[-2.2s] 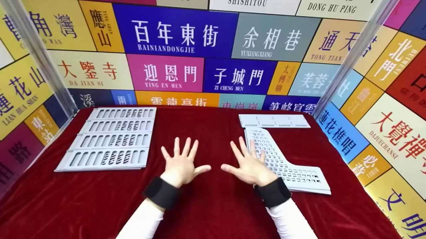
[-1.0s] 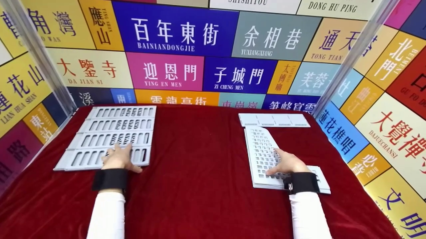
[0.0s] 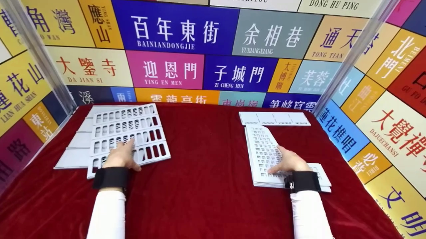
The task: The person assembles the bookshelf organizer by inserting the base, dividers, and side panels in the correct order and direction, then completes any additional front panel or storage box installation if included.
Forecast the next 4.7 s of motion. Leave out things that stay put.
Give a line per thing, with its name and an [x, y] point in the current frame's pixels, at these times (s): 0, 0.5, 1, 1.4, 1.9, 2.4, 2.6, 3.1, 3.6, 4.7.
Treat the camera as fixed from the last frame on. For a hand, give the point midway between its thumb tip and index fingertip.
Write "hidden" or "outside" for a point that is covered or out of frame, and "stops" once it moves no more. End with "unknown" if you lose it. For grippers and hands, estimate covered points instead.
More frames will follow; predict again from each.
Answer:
gray slotted base panel: [127, 137] [140, 140] [187, 148] stops
gray L-shaped perforated divider: [270, 158] [270, 158] [270, 158] [270, 158] [269, 150] [250, 119] [246, 106] [235, 104] stops
left hand: [143, 151] [159, 156] [197, 173] [193, 177] stops
right hand: [276, 155] [276, 155] [276, 155] [276, 154] [280, 145] [267, 118] [265, 106] [254, 104] [253, 103] [250, 101]

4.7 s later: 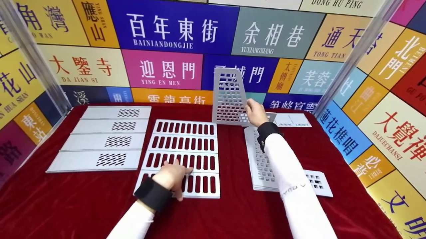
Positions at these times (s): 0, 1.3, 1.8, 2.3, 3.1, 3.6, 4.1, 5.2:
gray L-shaped perforated divider: [232, 104] [223, 104] [223, 103] [199, 102] [175, 101] stops
gray L-shaped perforated divider: [270, 164] [270, 164] [270, 164] [270, 164] [270, 164] [270, 164] [265, 150] [236, 117]
left hand: [193, 180] [193, 181] [206, 151] stops
right hand: [250, 103] [263, 108] [264, 111] [235, 115] [220, 117] [271, 145] [268, 132] [248, 105]

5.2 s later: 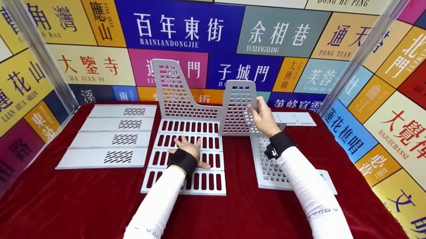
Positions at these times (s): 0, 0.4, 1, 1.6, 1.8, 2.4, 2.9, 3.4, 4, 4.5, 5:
gray L-shaped perforated divider: [242, 116] [244, 116] [240, 114] [240, 115] [240, 114] [185, 111] [180, 111] [177, 113] stops
gray L-shaped perforated divider: [275, 163] [275, 163] [275, 163] [275, 163] [275, 163] [275, 163] [275, 163] [275, 163] [275, 163] [288, 164] [265, 134]
right hand: [254, 103] [255, 103] [252, 101] [265, 117] [272, 123] [231, 117] [228, 132] [227, 131] [246, 137] [281, 146] [273, 118]

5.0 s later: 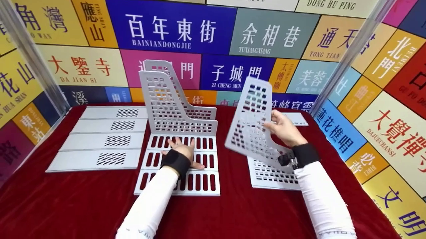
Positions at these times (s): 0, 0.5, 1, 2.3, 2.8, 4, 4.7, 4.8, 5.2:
gray L-shaped perforated divider: [254, 131] [236, 128] [237, 130] [225, 131] [205, 129] [172, 128] stops
right hand: [265, 118] [250, 116] [249, 119] [271, 140] [258, 140] [228, 138] [224, 152] stops

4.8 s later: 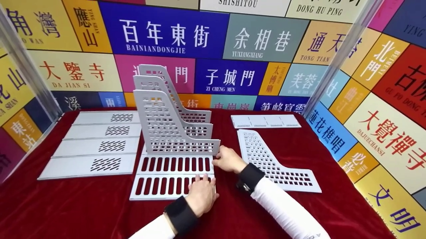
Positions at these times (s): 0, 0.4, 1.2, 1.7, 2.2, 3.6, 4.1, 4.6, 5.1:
gray L-shaped perforated divider: [264, 163] [264, 163] [264, 163] [264, 163] [264, 163] [240, 148] [237, 151] [228, 153] [221, 152]
left hand: [221, 183] [203, 172] [200, 173] [199, 173] [158, 168] [144, 168] [144, 168] [145, 170] [146, 171]
right hand: [219, 155] [220, 156] [218, 153] [239, 147] [271, 161] [248, 140] [244, 147] [239, 152] [269, 166]

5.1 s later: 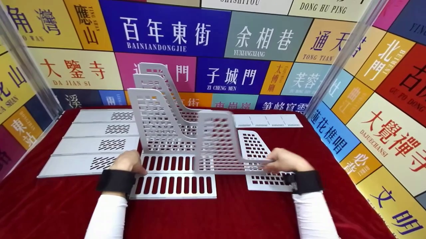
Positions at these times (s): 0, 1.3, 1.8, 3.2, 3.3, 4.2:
gray slotted base panel: [176, 154] [176, 154] [176, 154] [186, 150] [187, 148] [200, 145]
gray L-shaped perforated divider: [171, 98] [171, 98] [171, 98] [182, 96] [183, 94] [192, 93]
gray L-shaped perforated divider: [168, 112] [168, 112] [168, 112] [180, 107] [182, 105] [193, 103]
gray L-shaped perforated divider: [164, 131] [164, 131] [164, 131] [178, 122] [179, 118] [192, 118]
gray L-shaped perforated divider: [222, 151] [169, 151] [167, 150] [169, 147] [169, 146] [188, 138]
left hand: [146, 170] [154, 170] [158, 163] [161, 157] [162, 155] [172, 152]
right hand: [269, 167] [226, 164] [226, 166] [226, 161] [227, 158] [246, 148]

